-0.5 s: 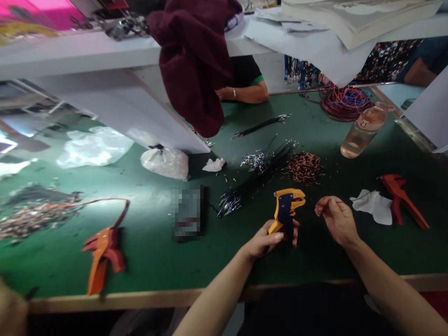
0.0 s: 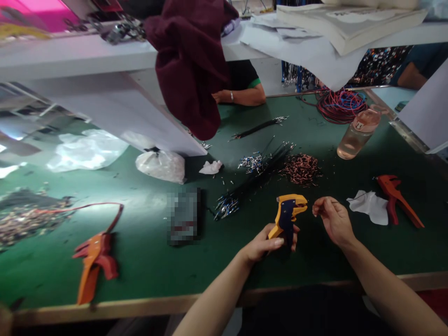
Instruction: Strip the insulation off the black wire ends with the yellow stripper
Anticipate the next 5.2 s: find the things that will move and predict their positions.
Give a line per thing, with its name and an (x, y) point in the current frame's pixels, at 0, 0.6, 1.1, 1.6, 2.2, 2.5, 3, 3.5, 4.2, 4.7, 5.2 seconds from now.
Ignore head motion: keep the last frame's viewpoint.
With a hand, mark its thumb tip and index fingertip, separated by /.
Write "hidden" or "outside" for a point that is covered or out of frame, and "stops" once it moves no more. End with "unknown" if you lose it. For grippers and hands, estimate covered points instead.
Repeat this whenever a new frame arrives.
yellow and navy wire stripper: (286, 216) (286, 217) (286, 214) (265, 204) (271, 202) (267, 201) (268, 205) (273, 207) (273, 205) stops
short black wire: (330, 203) (327, 202) (329, 202) (327, 203) (310, 214) hidden hidden hidden hidden hidden hidden
left hand: (281, 244)/(298, 232) (286, 243)/(296, 236) (287, 237)/(290, 237) (272, 232)/(284, 214) (274, 231)/(287, 208) (270, 229)/(283, 207) (269, 234)/(283, 214) (270, 238)/(285, 220) (273, 233)/(284, 218) (277, 226)/(284, 212) (282, 226)/(287, 213)
right hand: (325, 198)/(317, 205) (323, 198)/(316, 206) (323, 198)/(314, 205) (322, 198)/(315, 203) (301, 212)/(292, 214) (299, 215)/(287, 229) (299, 198)/(293, 193) (277, 211)/(284, 217) (279, 208)/(282, 211) (286, 205)/(285, 206) (287, 201)/(288, 205)

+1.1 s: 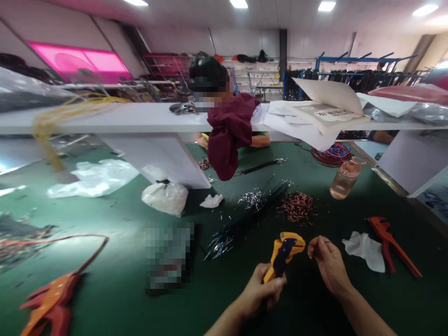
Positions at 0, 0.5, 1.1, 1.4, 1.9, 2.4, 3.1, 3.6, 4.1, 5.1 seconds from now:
yellow and navy wire stripper: (283, 255) (263, 242) (268, 240) (264, 239) (265, 244) (270, 246) (270, 244) (271, 242) (272, 242) (276, 243)
short black wire: (324, 242) (323, 243) (307, 256) hidden hidden hidden hidden hidden hidden hidden
left hand: (283, 283)/(285, 285) (268, 275)/(280, 254) (271, 273)/(284, 248) (266, 272)/(279, 247) (265, 278)/(279, 255) (266, 282)/(282, 262) (269, 277)/(280, 260) (274, 269)/(281, 254) (278, 269)/(283, 255) (282, 269)/(286, 263)
right hand: (318, 237)/(311, 245) (318, 237)/(311, 243) (298, 253)/(288, 256) (296, 256)/(283, 276) (296, 237)/(290, 231) (274, 250)/(281, 259) (276, 248)/(278, 252) (283, 245)/(282, 247) (284, 241)/(285, 245) (290, 228)/(291, 233)

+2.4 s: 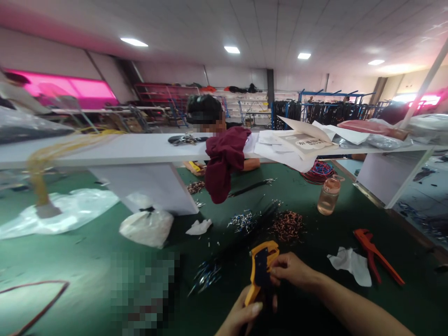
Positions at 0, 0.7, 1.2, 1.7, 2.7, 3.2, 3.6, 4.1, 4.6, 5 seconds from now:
crumpled white tissue: (351, 265) (351, 265) (351, 265) (351, 265) (351, 265) (351, 265) (351, 265) (351, 265) (351, 265) (343, 272)
left hand: (257, 307)/(273, 285) (260, 301)/(272, 283) (265, 293)/(272, 277) (270, 292)/(275, 277) (274, 291)/(278, 286) (271, 284)/(276, 278) (271, 287)/(277, 279) (274, 288)/(276, 284) (271, 285)/(275, 281) (271, 287)/(273, 279)
right hand: (265, 272)/(272, 282) (268, 269)/(270, 275) (274, 267)/(274, 269) (275, 262)/(276, 267) (280, 247)/(282, 253) (287, 245)/(286, 247) (278, 248)/(281, 253) (281, 244)/(285, 250) (322, 235)/(320, 235) (346, 262)/(341, 261)

